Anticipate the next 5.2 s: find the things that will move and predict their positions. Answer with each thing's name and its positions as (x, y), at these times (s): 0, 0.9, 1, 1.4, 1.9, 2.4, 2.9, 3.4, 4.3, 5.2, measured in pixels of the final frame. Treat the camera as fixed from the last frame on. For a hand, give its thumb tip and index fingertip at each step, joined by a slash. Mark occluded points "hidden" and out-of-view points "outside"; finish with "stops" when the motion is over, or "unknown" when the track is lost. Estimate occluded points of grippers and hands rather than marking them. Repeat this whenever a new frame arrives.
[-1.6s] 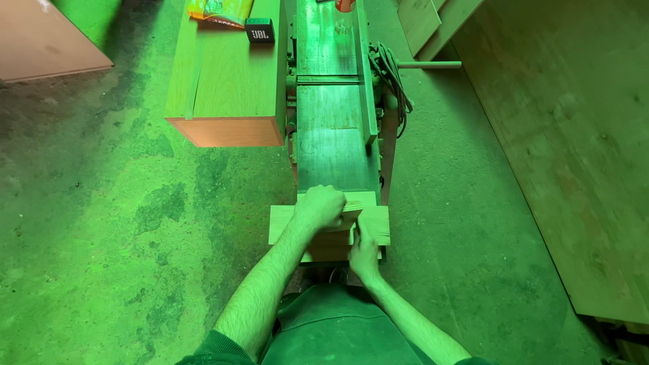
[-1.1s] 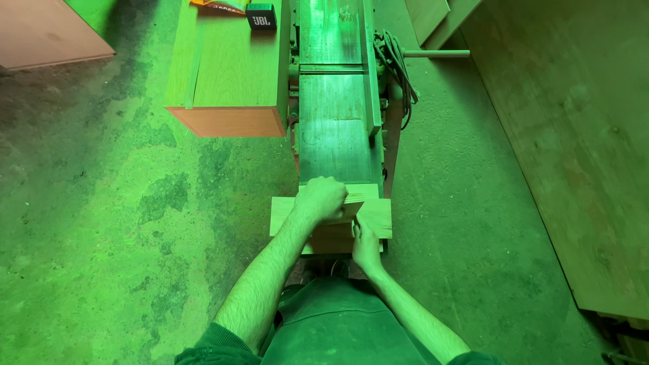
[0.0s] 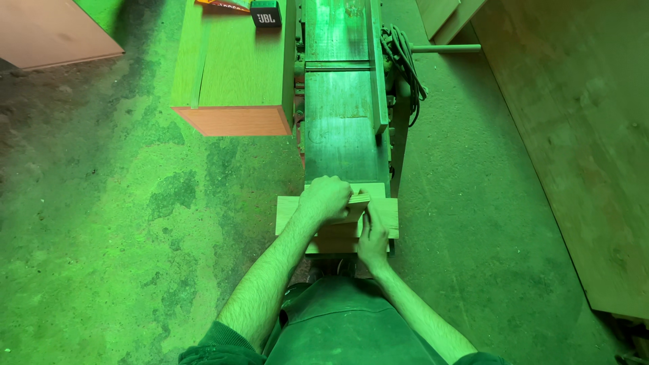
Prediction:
dark sanding block: (366, 215) (362, 224) (364, 220) (369, 217) (372, 211) (364, 221) (365, 220) (360, 207) (385, 210) (351, 205)
left hand: (346, 210)/(341, 203) (345, 209)/(341, 205) (345, 210)/(341, 205) (345, 210)/(340, 204) (346, 210)/(341, 203) (346, 212)/(341, 203) (346, 211)/(342, 205) (348, 223)/(322, 176) (357, 218)/(354, 205) (344, 217)/(328, 222)
right hand: (362, 214)/(361, 196) (361, 221)/(359, 206) (363, 218)/(359, 202) (365, 216)/(363, 200) (367, 214)/(368, 196) (364, 222)/(362, 208) (361, 220)/(360, 207) (375, 227)/(363, 199) (378, 216)/(380, 191) (361, 221)/(347, 197)

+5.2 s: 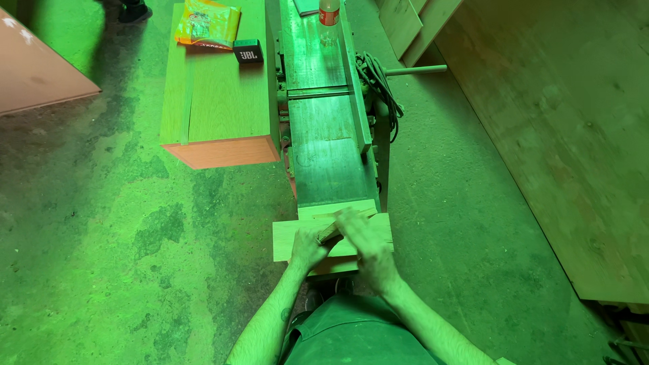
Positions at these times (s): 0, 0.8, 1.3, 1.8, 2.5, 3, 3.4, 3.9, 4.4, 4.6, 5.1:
dark sanding block: (345, 223) (353, 227) (381, 219) (353, 223) (354, 221) (366, 217) (373, 220) (340, 232) (396, 229) (428, 258) (424, 261)
medium rectangular wooden board: (335, 229) (340, 235) (349, 228) (338, 233) (337, 231) (341, 231) (343, 230) (337, 234) (343, 231) (316, 240) (339, 237)
left hand: (339, 235)/(324, 241) (346, 243)/(345, 238) (346, 239)/(342, 234) (342, 241)/(336, 243) (342, 240)/(338, 238) (342, 240)/(340, 237) (340, 239)/(336, 241) (331, 254)/(333, 247) (335, 244)/(338, 232) (329, 239)/(340, 227) (357, 251)/(360, 230)
right hand: (356, 238)/(341, 216) (366, 242)/(352, 219) (380, 235)/(372, 210) (368, 242)/(351, 218) (367, 238)/(352, 215) (371, 238)/(356, 212) (373, 238)/(362, 213) (365, 251)/(339, 230) (399, 246)/(391, 219) (427, 260)/(426, 245) (424, 260)/(426, 253)

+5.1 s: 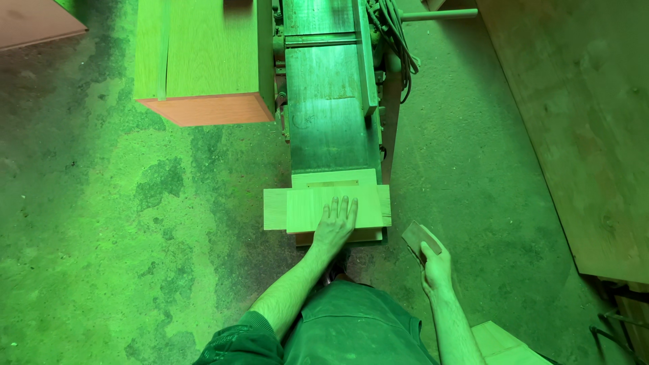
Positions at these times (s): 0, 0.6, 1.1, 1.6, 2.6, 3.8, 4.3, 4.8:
dark sanding block: (419, 240) (406, 211) (377, 216) (382, 195) (377, 184) (367, 212) (357, 199) (342, 213)
medium rectangular wooden board: (334, 208) (333, 211) (332, 213) (335, 192) (331, 146) stops
long wooden board: (327, 208) (327, 208) (326, 206) (326, 185) (326, 145) stops
small square plywood piece: (333, 184) (333, 184) (333, 184) (333, 184) (333, 184) (339, 203) (341, 211) (347, 208)
left hand: (350, 223)/(355, 202) (271, 221)/(254, 213) (292, 211)/(268, 201) (296, 198)/(265, 183) (293, 185)/(284, 177) (334, 222)/(333, 207) (334, 229)/(340, 214) (330, 233)/(339, 217)
right hand: (419, 240)/(422, 232) (412, 204)/(412, 202) (381, 207)/(377, 204) (388, 187)/(388, 186) (380, 167)/(397, 176) (375, 204)/(374, 204) (359, 204)/(348, 188) (350, 220)/(337, 207)

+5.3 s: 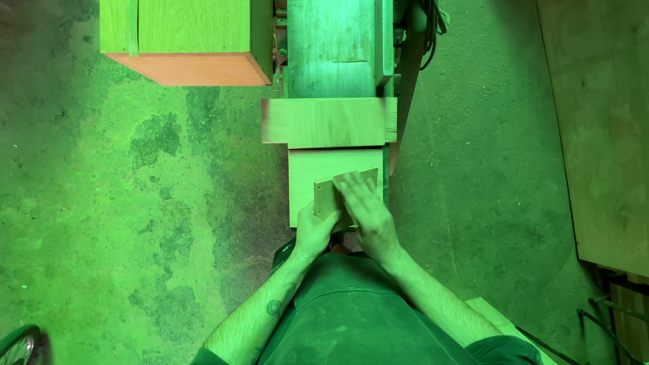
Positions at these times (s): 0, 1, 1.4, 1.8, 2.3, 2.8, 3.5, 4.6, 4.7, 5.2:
dark sanding block: (347, 189) (408, 186) (392, 201) (391, 201) (384, 182) (361, 171) (374, 167) (402, 147) (363, 178) (381, 164)
small square plywood piece: (341, 198) (330, 187) (348, 200) (353, 185) (347, 181) (348, 185) (355, 181) (362, 185) (355, 179) (351, 188)
left hand: (342, 209)/(339, 205) (326, 201)/(317, 190) (340, 216)/(355, 208) (299, 187)/(307, 165) (344, 197)/(341, 175) (344, 197)/(345, 180) (347, 199)/(349, 182) (348, 201)/(359, 179) (338, 196)/(354, 182) (336, 202)/(362, 192)
right hand: (350, 202)/(341, 184) (411, 180)/(409, 179) (394, 189)/(384, 183) (385, 186)/(381, 177) (407, 178)/(388, 171) (361, 195)/(352, 177) (376, 192)/(364, 180) (407, 181)/(391, 156) (381, 196)/(359, 181) (389, 192)/(371, 179)

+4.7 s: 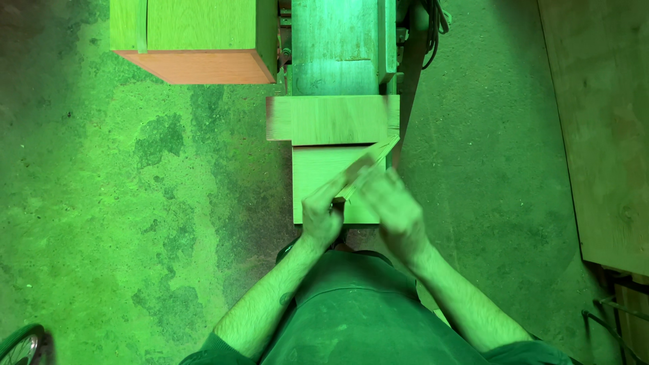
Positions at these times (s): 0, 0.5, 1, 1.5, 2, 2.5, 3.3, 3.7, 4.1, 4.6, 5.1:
dark sanding block: (367, 174) (385, 160) (451, 154) (407, 164) (388, 195) (389, 197) (391, 197) (416, 170) (351, 174) (336, 176) (377, 174)
small square plywood piece: (360, 172) (356, 181) (355, 191) (363, 206) (357, 230) (357, 226) (357, 225) (359, 215) (366, 199) (361, 188) (344, 183)
left hand: (342, 192)/(358, 178) (340, 198)/(366, 188) (343, 215)/(364, 200) (355, 212)/(352, 196) (353, 213)/(347, 185) (346, 181)/(349, 177) (284, 181)/(293, 171) (344, 225)/(345, 211) (357, 219)/(355, 205) (354, 212)/(352, 201) (336, 204)/(330, 190)
right hand: (384, 192)/(363, 176) (393, 187)/(375, 174) (447, 178)/(444, 155) (419, 190)/(411, 162) (379, 203)/(371, 192) (381, 202)/(374, 192) (383, 205)/(377, 194) (411, 189)/(407, 165) (355, 203)/(343, 182) (355, 193)/(336, 179) (393, 196)/(373, 173)

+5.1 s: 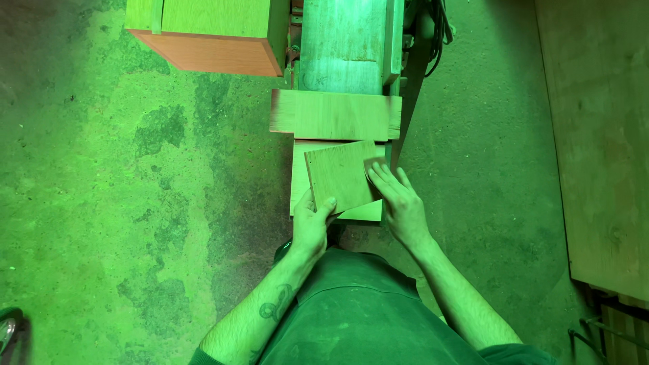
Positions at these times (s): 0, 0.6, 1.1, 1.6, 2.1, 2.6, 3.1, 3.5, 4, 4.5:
dark sanding block: (375, 170) (405, 222) (387, 197) (369, 195) (378, 200) (381, 205) (384, 205) (370, 202) (370, 205) (416, 210)
small square plywood piece: (343, 177) (334, 122) (339, 118) (339, 119) (346, 67) (351, 80) (355, 116) stops
large pale wooden panel: (333, 179) (333, 179) (333, 179) (333, 179) (333, 179) (333, 179) (333, 179) (339, 180) (335, 190) (373, 200)
left hand: (333, 198)/(329, 184) (322, 136)/(307, 121) (306, 161)/(303, 146) (327, 139)/(348, 116) (325, 69)/(333, 68) (335, 93)/(344, 86) (312, 160)/(307, 143) (309, 184)/(291, 174) (305, 202)/(287, 193) (361, 192)/(351, 189)
right hand: (390, 193)/(371, 169) (412, 226)/(408, 212) (395, 197)/(391, 187) (378, 193)/(375, 184) (386, 203)/(385, 193) (390, 206)/(388, 195) (395, 203)/(392, 197) (380, 201)/(379, 197) (376, 202)/(373, 197) (422, 211)/(422, 207)

